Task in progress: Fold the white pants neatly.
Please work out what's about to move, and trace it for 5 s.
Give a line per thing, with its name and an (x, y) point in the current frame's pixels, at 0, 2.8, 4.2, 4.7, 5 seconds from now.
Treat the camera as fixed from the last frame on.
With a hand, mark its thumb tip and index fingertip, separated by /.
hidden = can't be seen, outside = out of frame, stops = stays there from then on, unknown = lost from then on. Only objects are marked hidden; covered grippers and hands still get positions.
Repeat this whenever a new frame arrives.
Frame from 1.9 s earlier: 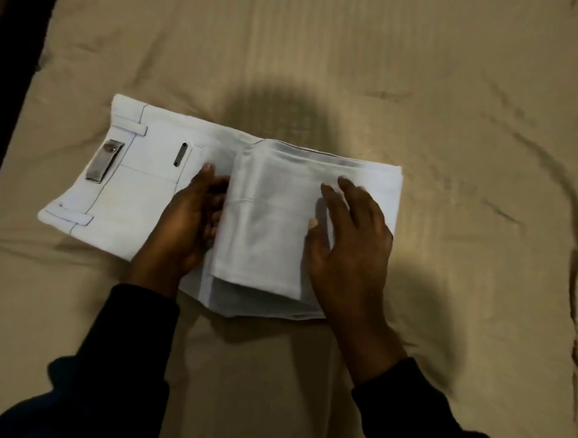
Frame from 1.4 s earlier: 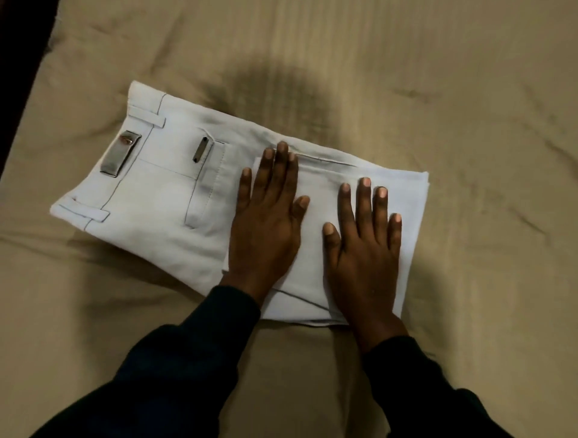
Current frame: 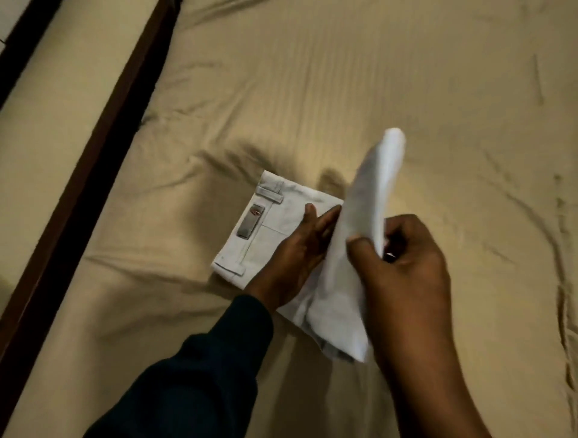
white pants: (334, 262) outside outside outside outside
left hand: (312, 208)/(336, 216) outside outside outside unknown
right hand: (353, 237)/(368, 247) outside outside outside unknown

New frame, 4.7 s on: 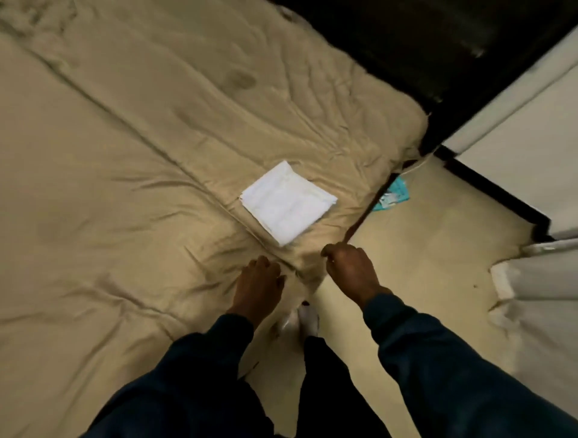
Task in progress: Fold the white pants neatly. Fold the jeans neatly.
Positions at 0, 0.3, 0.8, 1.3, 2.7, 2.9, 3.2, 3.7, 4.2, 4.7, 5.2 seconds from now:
left hand: (282, 278)/(274, 278) (295, 330)/(291, 323) outside unknown
right hand: (333, 261)/(323, 251) (357, 345)/(353, 326) outside unknown

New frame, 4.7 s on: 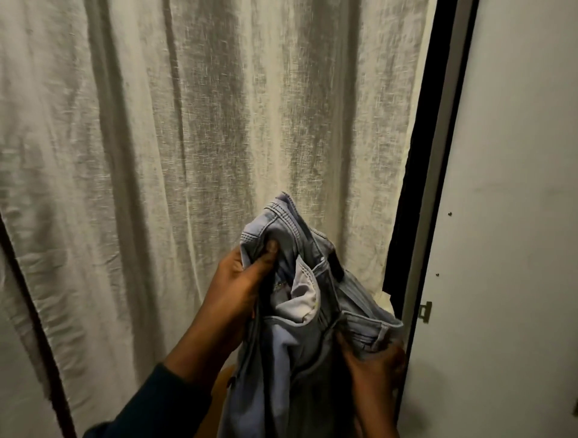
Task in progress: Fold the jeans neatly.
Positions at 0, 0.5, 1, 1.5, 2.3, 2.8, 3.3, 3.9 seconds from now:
light blue jeans: (294, 348) (265, 334) (271, 345) (160, 415) outside outside outside hidden
left hand: (273, 245)/(283, 240) (231, 240)/(223, 233) (234, 264)/(220, 252) (124, 245)/(124, 245) outside outside unknown
right hand: (324, 337)/(383, 338) (315, 310)/(312, 295) (310, 297)/(329, 277) (229, 419)/(207, 408) (91, 293)/(77, 274) outside outside unknown

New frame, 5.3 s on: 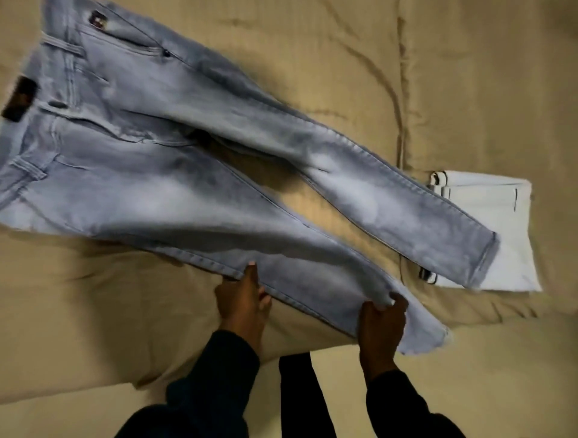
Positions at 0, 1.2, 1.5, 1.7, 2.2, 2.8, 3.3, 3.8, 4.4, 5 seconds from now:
light blue jeans: (203, 185) (226, 163) (221, 117) (229, 115) (189, 133) (151, 94) (151, 110) (159, 78) (223, 42) (226, 62)
left hand: (256, 261)/(256, 267) (241, 77)/(241, 66) (232, 46)/(229, 41) outside (97, 31)/(59, 15) outside (90, 65)/(63, 33) (229, 95)/(201, 60) (223, 83)/(226, 60) (299, 96)/(295, 63)
right hand: (371, 300)/(386, 291) (406, 167)/(410, 177) (439, 78)/(445, 80) (399, 62)/(410, 42) (212, 47)/(219, 35) outside (154, 51)/(172, 13) (353, 81)/(340, 95) (418, 81)/(429, 78) (409, 81)/(412, 77)

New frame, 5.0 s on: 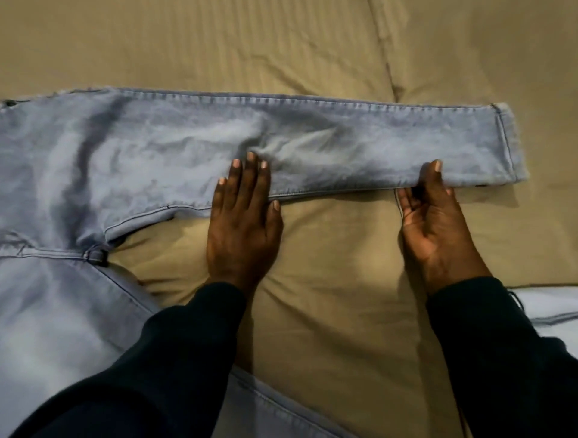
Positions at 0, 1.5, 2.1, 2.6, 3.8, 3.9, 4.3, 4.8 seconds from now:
light blue jeans: (163, 181) (133, 343) (109, 367) outside (184, 167) (180, 178) (103, 195) (16, 187)
left hand: (271, 203)/(260, 164) outside outside outside (228, 195)/(224, 175) (187, 205)/(196, 195) outside outside
right hand: (427, 165)/(430, 156) outside outside outside/(522, 428) (305, 194)/(307, 212) (257, 216)/(258, 231) (151, 243)/(154, 243) (106, 200)/(88, 200)

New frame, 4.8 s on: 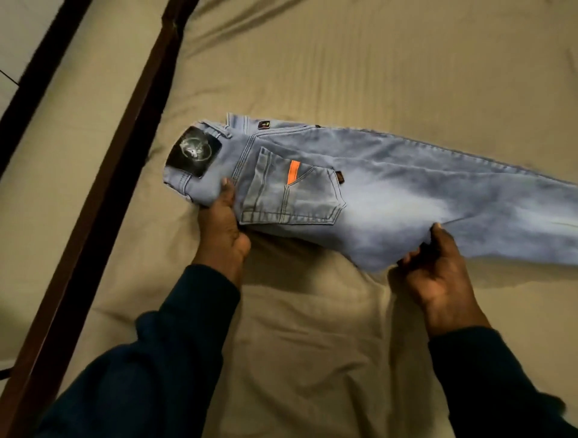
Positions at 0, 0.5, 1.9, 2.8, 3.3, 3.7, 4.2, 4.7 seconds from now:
light blue jeans: (379, 199) (269, 242) (263, 239) (257, 250) (249, 237) (258, 244) (294, 270) (328, 283)
left hand: (235, 173)/(233, 169) (102, 267)/(117, 263) (160, 261)/(169, 256) (162, 285)/(196, 268) (173, 282)/(197, 272) (188, 290)/(204, 266) (253, 305)/(278, 280) (447, 350)/(412, 305)
right hand: (426, 222)/(419, 219) (292, 296)/(291, 311) (218, 220)/(212, 209) (245, 193)/(257, 189) (239, 179)/(251, 164) (282, 191)/(304, 189) (379, 245)/(383, 269) (484, 315)/(464, 301)

